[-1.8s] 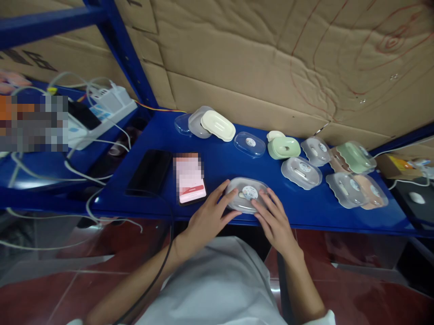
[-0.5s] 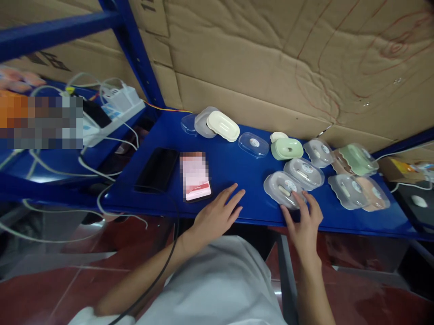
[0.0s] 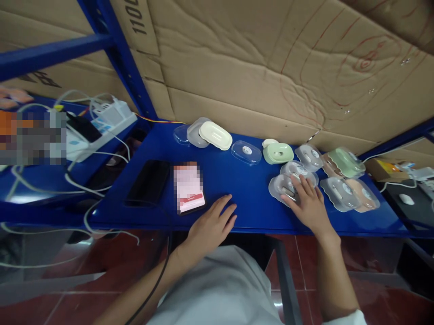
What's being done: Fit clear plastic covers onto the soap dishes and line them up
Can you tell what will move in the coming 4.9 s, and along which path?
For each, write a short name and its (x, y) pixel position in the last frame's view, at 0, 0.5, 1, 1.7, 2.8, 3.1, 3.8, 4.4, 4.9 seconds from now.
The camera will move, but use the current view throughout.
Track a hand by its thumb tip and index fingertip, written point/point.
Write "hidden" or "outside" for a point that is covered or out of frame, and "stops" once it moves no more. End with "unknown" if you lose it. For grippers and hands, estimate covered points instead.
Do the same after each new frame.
gray scalloped soap dish with clear cover: (286, 189) (298, 193) stops
green slotted soap dish: (279, 153) (278, 153) (261, 163) (239, 202) (240, 202) (242, 201) (242, 206) (252, 189) (281, 157)
cream soap dish base: (271, 144) (271, 144) (271, 144) (270, 147) (242, 208) (243, 206) hidden hidden hidden
left hand: (235, 216)/(237, 206) (235, 217)/(236, 208) (233, 216)/(237, 198) (237, 223)/(236, 209) (234, 224)/(236, 208) (235, 224)/(237, 209) (238, 228)/(239, 211) (236, 225)/(240, 208) (235, 225)/(238, 213)
right hand: (284, 195)/(291, 176) (269, 174)/(272, 158) (265, 176)/(262, 170) (272, 156)/(274, 155) (257, 212)/(252, 193) (259, 210)/(253, 197) (251, 224)/(249, 204) (265, 199)/(261, 187) (262, 170)/(262, 158)

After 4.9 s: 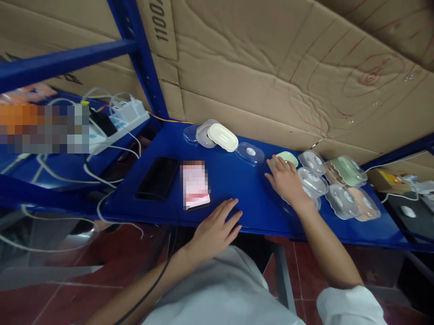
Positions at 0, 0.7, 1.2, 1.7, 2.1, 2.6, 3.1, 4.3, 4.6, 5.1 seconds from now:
cream oval soap dish base: (222, 137) (235, 182) (246, 205) (245, 207) (245, 208) (248, 208) (248, 210) (245, 205) (250, 214) (245, 209)
gray slotted soap dish: (207, 134) (207, 134) (207, 134) (207, 134) (207, 134) (207, 134) (209, 138) (278, 203) (253, 202) (246, 202)
clear plastic cover with sticker: (250, 153) (250, 153) (252, 162) (247, 205) (247, 203) (251, 181) (249, 159) stops
left hand: (238, 225)/(241, 213) (235, 222)/(244, 207) (239, 224)/(245, 217) (240, 225)/(244, 217) (240, 223)/(244, 208) (238, 222)/(242, 215) (239, 223)/(240, 219) (235, 219)/(239, 208) (237, 220)/(243, 205) (235, 219)/(239, 206)
right hand: (266, 174)/(267, 162) (246, 189)/(241, 190) (252, 172)/(256, 162) (250, 228)/(249, 208) (256, 223)/(252, 203) (259, 193)/(256, 179) (215, 147)/(211, 149) (282, 223)/(282, 217) (267, 222)/(266, 230) (260, 223)/(256, 208)

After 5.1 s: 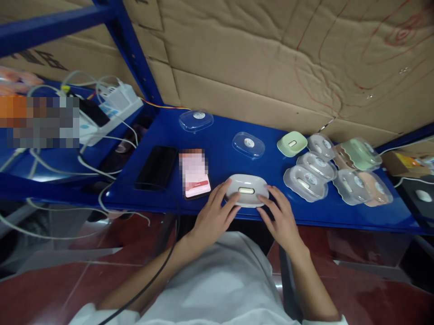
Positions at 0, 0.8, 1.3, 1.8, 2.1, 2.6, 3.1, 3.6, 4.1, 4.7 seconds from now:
green slotted soap dish: (292, 144) (292, 144) (292, 144) (292, 144) (292, 144) (292, 144) (292, 144) (292, 144) (277, 153) (243, 179)
gray slotted soap dish: (247, 190) (247, 190) (244, 193) (244, 192) (245, 192) (246, 190) (247, 186) (253, 150) (258, 132) (258, 132)
clear plastic cover with sticker: (248, 144) (251, 171) (244, 190) (245, 189) (246, 190) (247, 188) (248, 183) (253, 147) (259, 129) (259, 129)
clear plastic cover with sticker: (196, 120) (196, 120) (196, 120) (196, 120) (196, 120) (196, 120) (196, 120) (197, 118) (198, 121) (229, 142)
left hand: (237, 207)/(240, 195) (239, 207)/(235, 185) (236, 206)/(235, 184) (235, 205)/(235, 186) (234, 203)/(233, 185) (234, 202)/(234, 178) (235, 198)/(236, 174) (216, 145)/(203, 116) (203, 130)/(197, 121) (222, 148)/(222, 141)
right hand: (262, 210)/(258, 196) (259, 190)/(256, 168) (254, 209)/(249, 187) (257, 207)/(246, 191) (265, 205)/(244, 194) (266, 203)/(243, 192) (261, 200)/(243, 189) (267, 163)/(262, 145) (268, 164)/(267, 156) (256, 195)/(266, 170)

